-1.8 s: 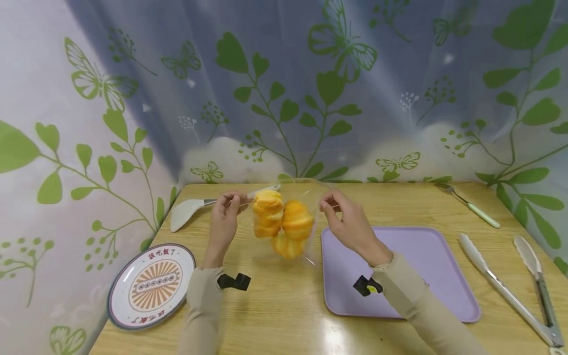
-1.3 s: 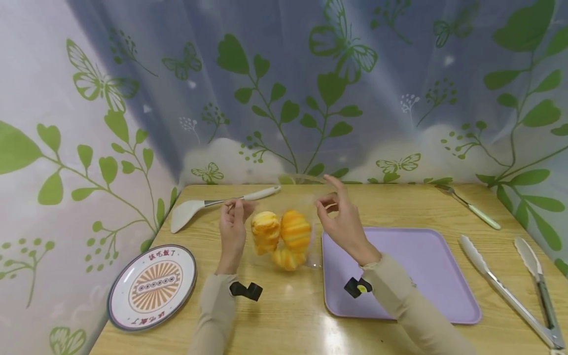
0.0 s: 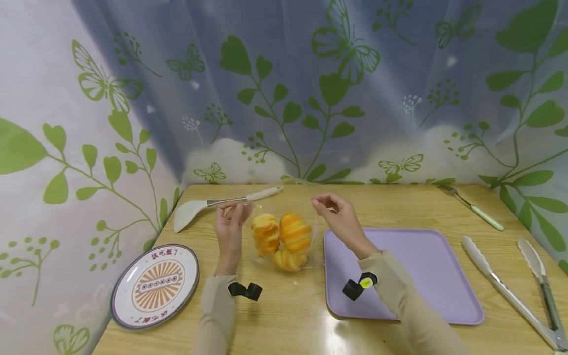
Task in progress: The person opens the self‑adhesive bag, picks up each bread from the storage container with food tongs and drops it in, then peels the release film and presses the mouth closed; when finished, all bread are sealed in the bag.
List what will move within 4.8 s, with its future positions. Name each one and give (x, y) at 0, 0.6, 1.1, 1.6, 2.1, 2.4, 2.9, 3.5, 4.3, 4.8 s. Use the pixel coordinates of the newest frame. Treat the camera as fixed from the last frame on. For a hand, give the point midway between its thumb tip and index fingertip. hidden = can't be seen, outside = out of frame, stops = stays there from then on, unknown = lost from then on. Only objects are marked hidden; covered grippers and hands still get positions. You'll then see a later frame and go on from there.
thin clear release film strip: hidden hidden hidden hidden hidden hidden (293, 191) (294, 192) (314, 179) (361, 174)
left hand: (240, 201) (242, 200) (237, 192) (239, 196) (241, 200) (243, 200) (245, 200) (245, 199) (250, 206) (248, 206)
right hand: (312, 201) (318, 198) (298, 182) (242, 195) (245, 193) (247, 193) (253, 191) (248, 192) (300, 176) (387, 165)

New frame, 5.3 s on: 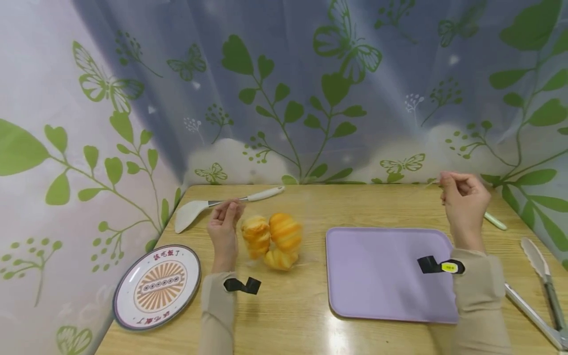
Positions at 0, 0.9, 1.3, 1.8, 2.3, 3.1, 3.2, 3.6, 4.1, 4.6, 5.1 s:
thin clear release film strip: (428, 182) (311, 311) stops
left hand: (237, 199) (239, 195) (240, 196) (238, 197) (238, 198) (238, 186) (237, 187) (234, 193) (234, 199) (235, 199) (239, 192)
right hand: (429, 175) (284, 281) (292, 271) (324, 239) (313, 189) (315, 186) (314, 186) (315, 190) (315, 194) (315, 190) (309, 189)

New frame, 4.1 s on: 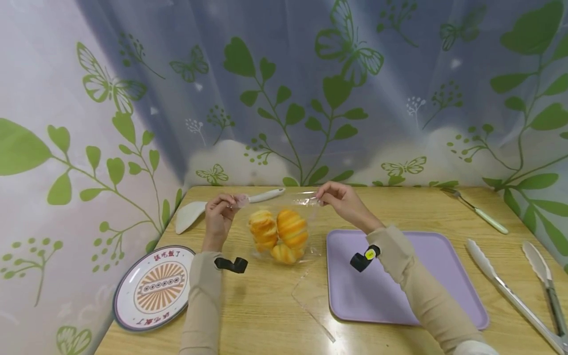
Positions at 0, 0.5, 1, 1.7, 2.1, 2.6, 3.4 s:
clear plastic bag of bread: (280, 231) (280, 231) (279, 230) (280, 232) (280, 232) (282, 232) (280, 273)
left hand: (235, 200) (236, 201) (240, 193) (256, 200) (256, 200) (256, 199) (261, 217)
right hand: (316, 196) (317, 192) (310, 191) (270, 201) (295, 202) (316, 199) (318, 224)

